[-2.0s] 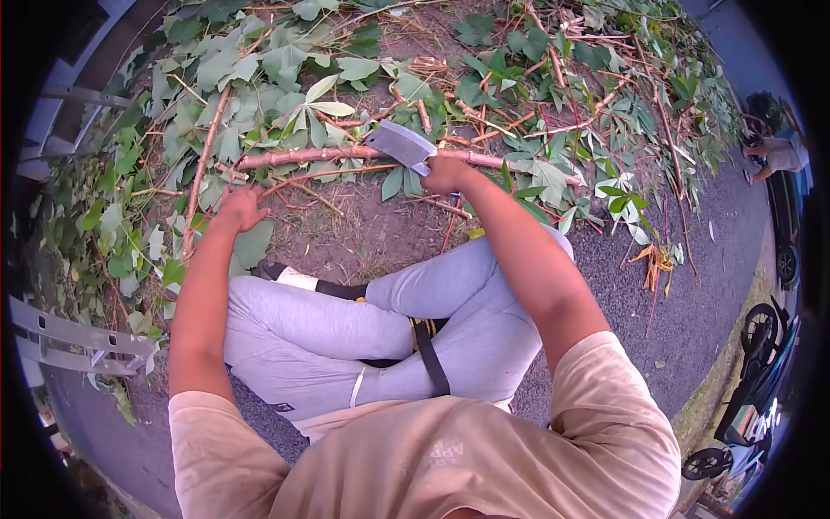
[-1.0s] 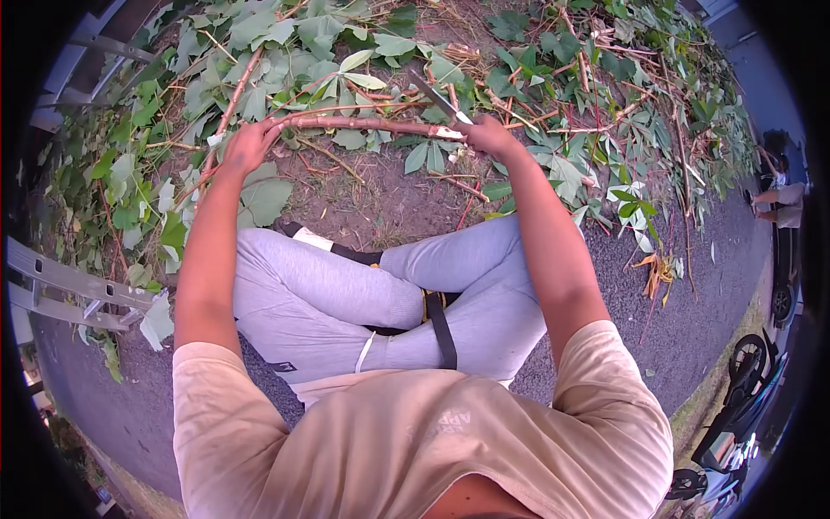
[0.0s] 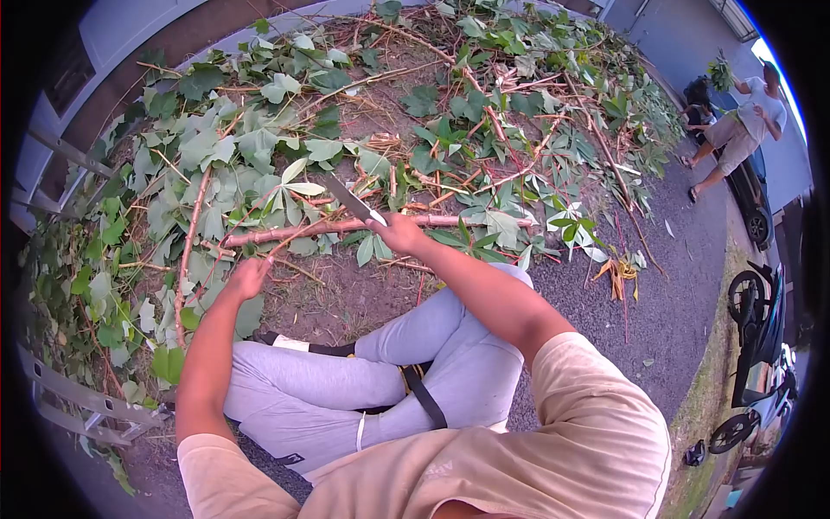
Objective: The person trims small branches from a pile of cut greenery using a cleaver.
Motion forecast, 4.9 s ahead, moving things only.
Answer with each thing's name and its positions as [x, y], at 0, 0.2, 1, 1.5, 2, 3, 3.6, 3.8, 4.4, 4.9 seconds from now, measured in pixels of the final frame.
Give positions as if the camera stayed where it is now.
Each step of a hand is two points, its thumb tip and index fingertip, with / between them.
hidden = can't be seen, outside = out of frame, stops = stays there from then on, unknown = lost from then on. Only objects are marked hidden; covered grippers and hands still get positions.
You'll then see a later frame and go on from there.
steel cleaver: [351, 201] [359, 152] [362, 160] [358, 139] [349, 214] [333, 200] [359, 204] [362, 157] [339, 157] [336, 206]
thin forked branch: [303, 231] [316, 222] [314, 239] [313, 242] [299, 245] [294, 254] [285, 251] [293, 261] [288, 265] [287, 277]
left hand: [271, 261]/[258, 275] [273, 260]/[261, 274] [284, 271]/[269, 291] [285, 273]/[273, 290] [279, 265]/[267, 282] [279, 267]/[267, 279] [275, 260]/[268, 257] [279, 269]/[266, 271] [277, 271]/[265, 268] [279, 282]/[265, 280]
right hand: [367, 223]/[376, 222] [371, 197]/[377, 201] [373, 204]/[373, 225] [375, 182]/[371, 210] [365, 215]/[373, 241] [356, 212]/[359, 235] [376, 203]/[375, 225] [378, 175]/[375, 201] [363, 185]/[360, 212] [354, 217]/[363, 241]

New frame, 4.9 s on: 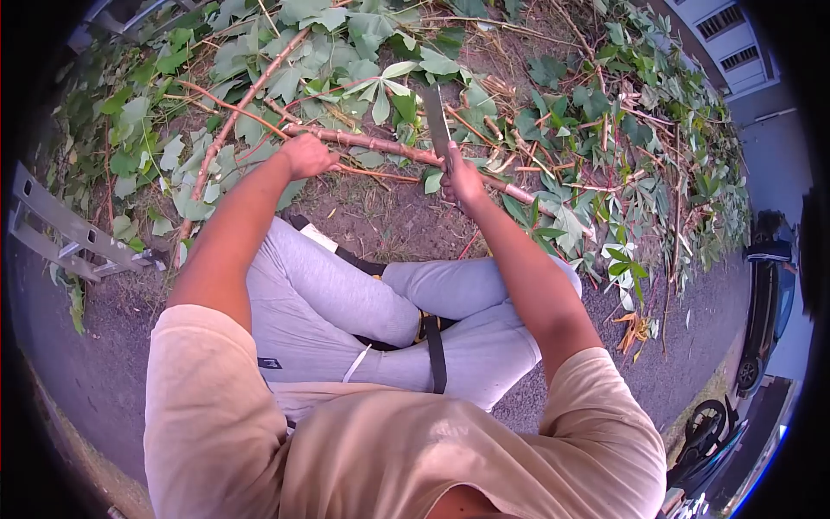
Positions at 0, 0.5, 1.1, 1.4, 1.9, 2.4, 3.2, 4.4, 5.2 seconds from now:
steel cleaver: [437, 122] [531, 74] [416, 130] [431, 140] [500, 61] [475, 87] [483, 104] [482, 84] [489, 68]
thin forked branch: [345, 167] [435, 135] [364, 186] [374, 181] [396, 166] [397, 158] [391, 162] [382, 158] [393, 139]
left hand: [336, 169]/[322, 161] [407, 146]/[400, 132] [332, 204]/[316, 191] [355, 207]/[341, 201] [372, 175]/[365, 175] [369, 170]/[360, 174] [366, 173]/[356, 175] [362, 166]/[349, 170] [369, 147]/[365, 143]
right hand: [450, 142]/[446, 170] [531, 111]/[504, 128] [434, 158]/[436, 188] [445, 154]/[443, 182] [501, 114]/[477, 133] [483, 120]/[464, 142] [476, 145]/[456, 168] [472, 131]/[455, 158] [496, 118]/[467, 139]

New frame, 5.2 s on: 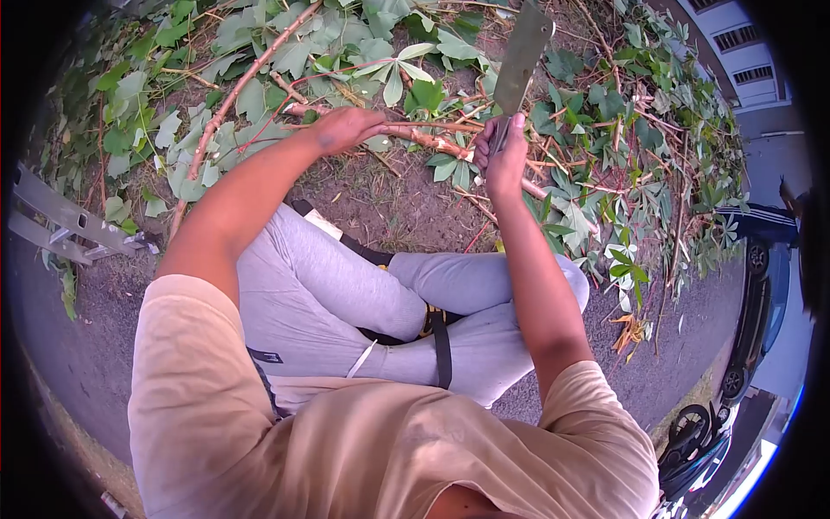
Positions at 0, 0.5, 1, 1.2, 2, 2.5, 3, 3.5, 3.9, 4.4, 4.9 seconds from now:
steel cleaver: [521, 61] [454, 125] [440, 118] [470, 110] [521, 76] [509, 80] [559, 68] [440, 117] [429, 120] [476, 64] [447, 126]
thin forked branch: [409, 125] [399, 146] [399, 137] [383, 131] [402, 137] [386, 150] [411, 122] [413, 133] [405, 139] [411, 135] [404, 138]
left hand: [382, 131]/[378, 126] [369, 152]/[356, 148] [370, 145]/[358, 144] [365, 139]/[356, 134] [384, 135]/[390, 129] [338, 146]/[341, 138] [367, 130]/[368, 142] [382, 148]/[373, 148] [375, 153]/[370, 151] stops
right hand: [524, 115]/[490, 132] [467, 137]/[456, 168] [449, 142]/[446, 175] [485, 126]/[466, 154] [520, 114]/[491, 133] [515, 112]/[486, 132] [551, 113]/[508, 123] [455, 134]/[442, 164] [447, 139]/[439, 168] [481, 115]/[455, 141] [463, 139]/[443, 167]

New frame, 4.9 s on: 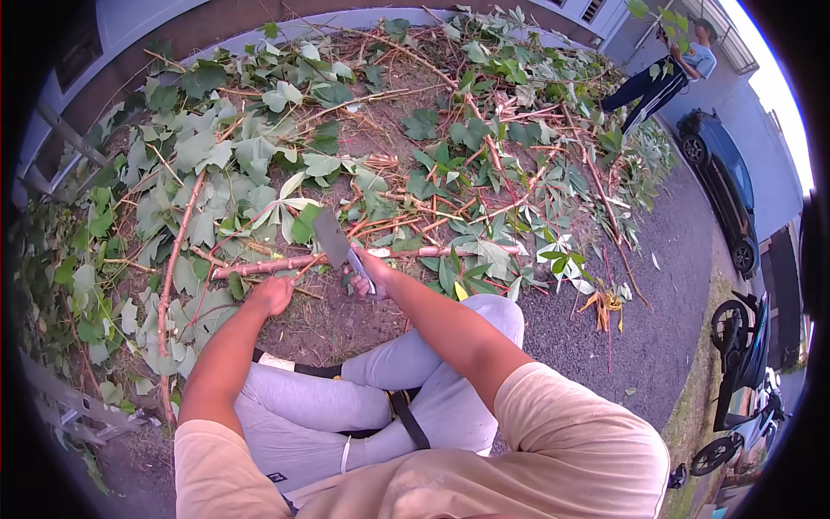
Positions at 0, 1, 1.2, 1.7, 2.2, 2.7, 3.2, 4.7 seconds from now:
steel cleaver: [335, 241] [326, 224] [333, 214] [319, 239] [324, 235] [356, 191] [348, 223] [361, 207]
left hand: [292, 284]/[285, 287] [294, 277]/[291, 273] [295, 278]/[291, 275] [289, 273]/[285, 272] [287, 272]/[285, 266] [288, 265]/[289, 250] [279, 272]/[281, 262] [233, 278]/[229, 275]
right hand: [351, 245]/[347, 276] [342, 244]/[346, 266] [344, 236]/[348, 259] [332, 252]/[343, 272] [337, 256]/[346, 274] [365, 212]/[357, 236] [357, 233]/[350, 256] [364, 218]/[357, 237]

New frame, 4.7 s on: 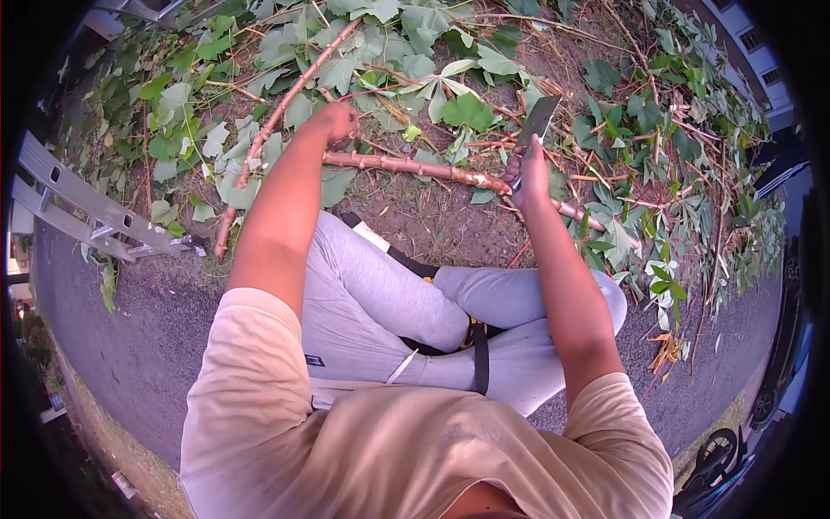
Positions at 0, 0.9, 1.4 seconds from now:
steel cleaver: [537, 123] [476, 114] [535, 140]
short branch stub with leaf stalk: [332, 100] [382, 56] [459, 156]
left hand: [357, 133]/[353, 128] [357, 70]/[361, 70] [432, 163]/[427, 161]
right hand: [535, 136]/[519, 151] [479, 157]/[482, 156] [509, 168]/[506, 179]

